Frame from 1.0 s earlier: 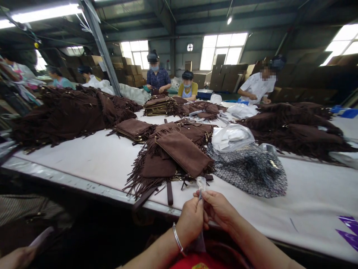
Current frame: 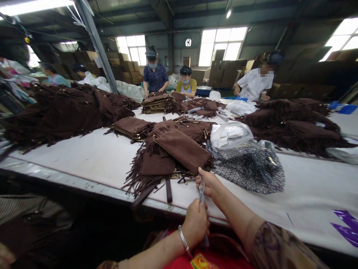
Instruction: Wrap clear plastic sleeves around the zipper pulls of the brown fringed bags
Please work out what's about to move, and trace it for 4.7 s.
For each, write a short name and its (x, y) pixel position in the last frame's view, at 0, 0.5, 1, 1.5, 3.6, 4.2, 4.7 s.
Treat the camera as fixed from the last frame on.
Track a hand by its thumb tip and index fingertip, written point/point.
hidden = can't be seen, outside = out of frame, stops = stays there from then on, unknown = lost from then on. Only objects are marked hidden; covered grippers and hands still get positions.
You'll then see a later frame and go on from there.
long clear plastic strap sleeve: (203, 205) (218, 214) (233, 203) stops
left hand: (206, 200)/(206, 208) (199, 199)/(198, 206) (194, 179)/(191, 184) (195, 180)/(190, 183) (185, 176)/(182, 180) (192, 182)/(193, 184) (196, 187)/(193, 190)
right hand: (198, 168)/(198, 173) (208, 198)/(208, 186) (192, 191)/(191, 190) (194, 188)/(192, 190) (229, 143)/(228, 146) (214, 188)/(215, 192) (203, 176)/(203, 180)

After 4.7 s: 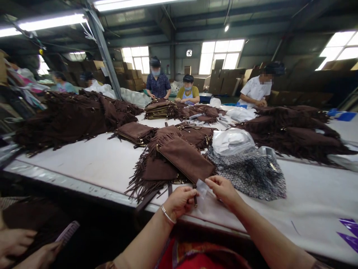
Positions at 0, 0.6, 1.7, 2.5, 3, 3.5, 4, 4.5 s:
small clear plastic wrap: (204, 196) (200, 203) (194, 202) (191, 190) (194, 186) (190, 192) (190, 190) (191, 195)
left hand: (199, 192)/(196, 196) (196, 183)/(195, 187) (189, 197)/(190, 203) (193, 185)/(189, 190) (192, 187)/(191, 188) (192, 197)/(193, 197) (190, 191)/(191, 199) (192, 191)/(192, 199)
right hand: (206, 181)/(206, 186) (206, 205)/(209, 212) (196, 190)/(200, 200) (195, 183)/(194, 186) (199, 183)/(198, 185) (197, 191)/(192, 192) (200, 185)/(194, 184) (193, 192)/(193, 194)

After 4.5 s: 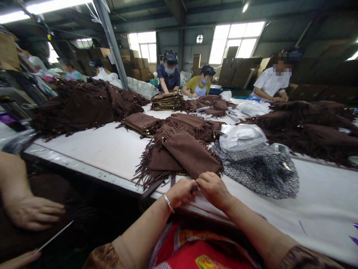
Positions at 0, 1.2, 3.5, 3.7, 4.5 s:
left hand: (197, 183)/(197, 190) (200, 188)/(197, 197) (198, 188)/(198, 197) (199, 189)/(199, 198) (196, 198)/(198, 198)

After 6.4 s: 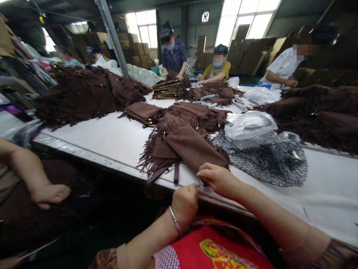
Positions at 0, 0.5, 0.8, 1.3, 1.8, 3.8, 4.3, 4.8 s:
small clear plastic wrap: (199, 185) (197, 186) (197, 187) (197, 188) (205, 190) hidden hidden hidden
brown fringed bag with gold clasp: hidden hidden hidden hidden hidden (197, 111) (188, 119) (181, 135)
left hand: (197, 191)/(197, 194) (191, 194)/(195, 189) (191, 194)/(195, 191) (197, 189)/(197, 198) (204, 192)/(203, 202) (202, 115)/(203, 113) (173, 117)/(180, 115) (179, 165)/(176, 171)
right hand: (205, 178)/(198, 179) (196, 181)/(193, 183) (195, 180)/(195, 183) (201, 186)/(199, 187) (216, 193)/(208, 187) unknown

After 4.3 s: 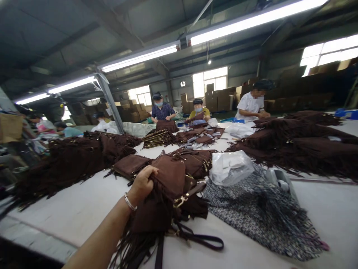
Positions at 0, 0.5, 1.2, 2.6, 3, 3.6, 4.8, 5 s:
brown fringed bag with gold clasp: (167, 178) (163, 199) (163, 204) hidden (174, 198) (171, 204) stops
long clear plastic strap sleeve: hidden hidden hidden hidden (256, 213) outside outside outside
left hand: (151, 179)/(158, 176) (161, 250)/(159, 262) (180, 254)/(182, 261) unknown

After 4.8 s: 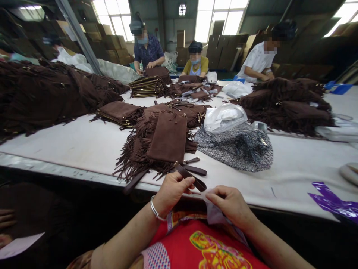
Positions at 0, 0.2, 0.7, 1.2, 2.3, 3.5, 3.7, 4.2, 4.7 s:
long clear plastic strap sleeve: (215, 211) (215, 212) (214, 212) (213, 213) (215, 218) (210, 207) (217, 217) (214, 211) (209, 207)
left hand: (196, 178)/(194, 183) (193, 178)/(191, 184) (194, 181)/(192, 187) (195, 183)/(195, 186) (203, 194)/(203, 196) (193, 175)/(192, 179) (199, 178)/(198, 183) (190, 172)/(190, 174) (186, 171)/(186, 173)
right hand: (207, 195)/(209, 201) (207, 195)/(207, 203) (209, 197)/(210, 207) (207, 197)/(207, 206) (205, 198)/(205, 202) (203, 197)/(205, 202) (200, 188)/(202, 198) (202, 187)/(203, 194) (195, 178)/(194, 181)

